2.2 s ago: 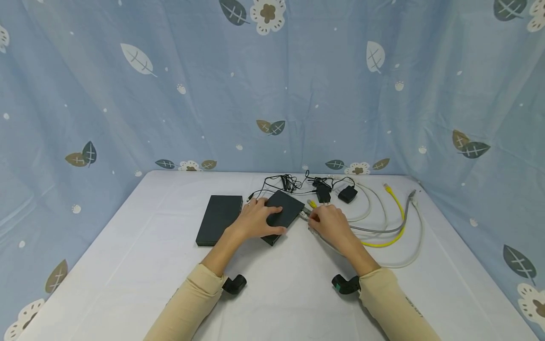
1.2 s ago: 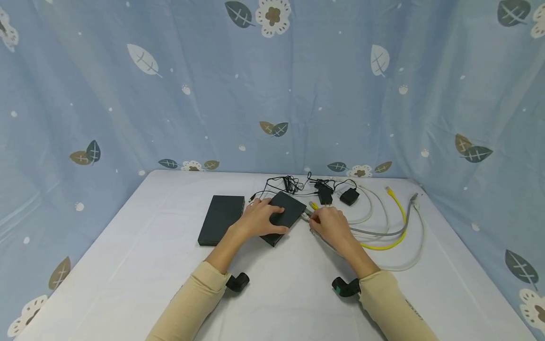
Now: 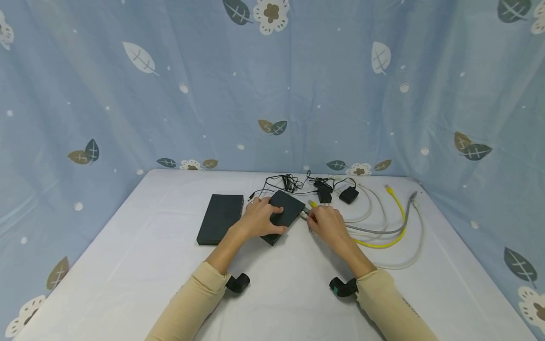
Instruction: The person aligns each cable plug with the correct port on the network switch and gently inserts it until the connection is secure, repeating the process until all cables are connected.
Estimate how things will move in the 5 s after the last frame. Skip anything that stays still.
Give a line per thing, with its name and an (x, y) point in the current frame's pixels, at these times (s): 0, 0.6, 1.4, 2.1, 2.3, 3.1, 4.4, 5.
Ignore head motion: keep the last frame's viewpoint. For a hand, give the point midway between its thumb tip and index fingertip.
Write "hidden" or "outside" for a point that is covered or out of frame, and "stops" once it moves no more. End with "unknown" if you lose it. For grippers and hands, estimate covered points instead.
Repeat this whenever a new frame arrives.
right hand: (308, 221) (308, 220) (307, 221) (314, 224) (314, 228) (317, 239) (316, 230) (318, 226)

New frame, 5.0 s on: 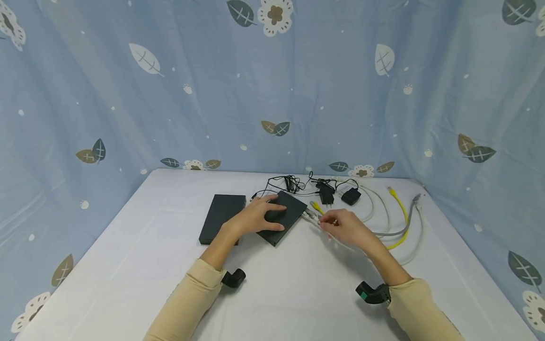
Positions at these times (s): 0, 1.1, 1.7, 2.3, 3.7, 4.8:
right hand: (320, 227) (317, 219) (313, 223) (312, 232) (306, 232) (304, 229)

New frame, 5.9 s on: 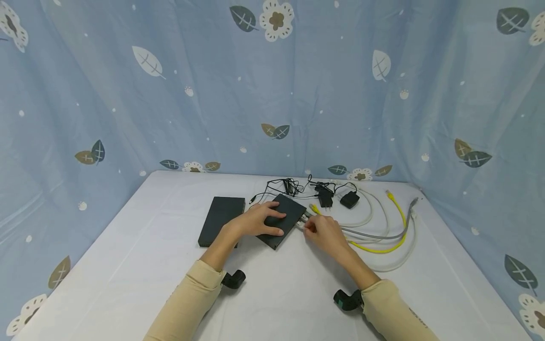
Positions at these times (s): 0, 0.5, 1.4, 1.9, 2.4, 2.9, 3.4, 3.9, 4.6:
black network switch: (283, 221) (283, 221) (283, 222) (282, 222) (284, 223) (287, 228) (290, 233) (292, 236) (294, 236)
white ethernet cable: (400, 264) (400, 264) (401, 264) (400, 265) (403, 264) (409, 266) (413, 265) (415, 261) (417, 257)
left hand: (282, 227) (284, 226) (284, 228) (284, 228) (286, 228) (288, 229) (291, 233) stops
right hand: (304, 231) (304, 231) (304, 230) (303, 230) (304, 232) (312, 238) (318, 239) (319, 237) (323, 235)

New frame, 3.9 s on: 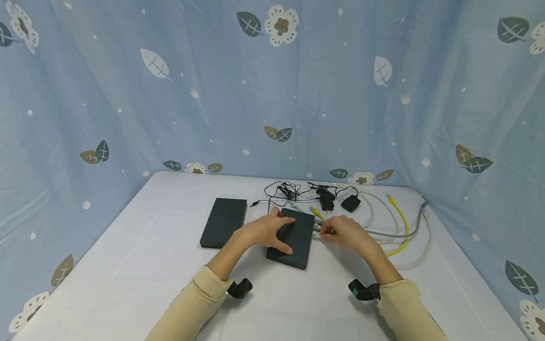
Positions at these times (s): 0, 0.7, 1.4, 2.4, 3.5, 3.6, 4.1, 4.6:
left hand: (293, 238) (294, 238) (274, 209) (246, 202) (239, 209) stops
right hand: (320, 239) (324, 237) (325, 237) (327, 229) stops

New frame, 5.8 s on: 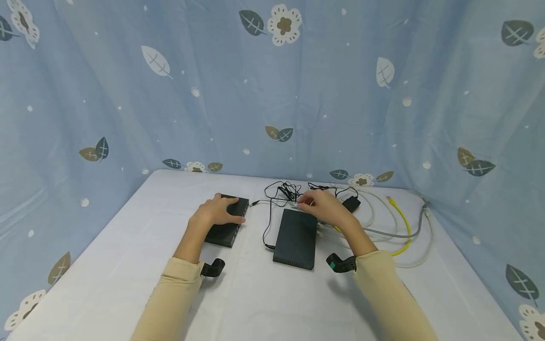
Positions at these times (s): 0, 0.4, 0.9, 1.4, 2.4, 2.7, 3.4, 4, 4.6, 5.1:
right hand: (296, 207) (280, 199) (262, 199) (259, 198) (266, 201) (268, 202) (269, 205) (268, 199) (265, 198) (263, 198)

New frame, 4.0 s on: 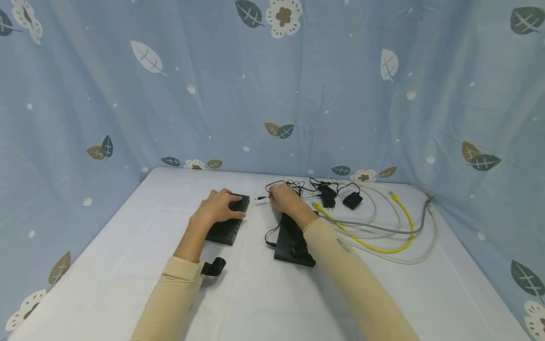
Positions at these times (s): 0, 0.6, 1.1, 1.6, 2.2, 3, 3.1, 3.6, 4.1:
black power adapter cable: (267, 197) (265, 195) (263, 197) (264, 200) (261, 205) (259, 204) stops
right hand: (268, 199) (266, 198) (264, 198) (263, 201) (260, 206) (258, 205) stops

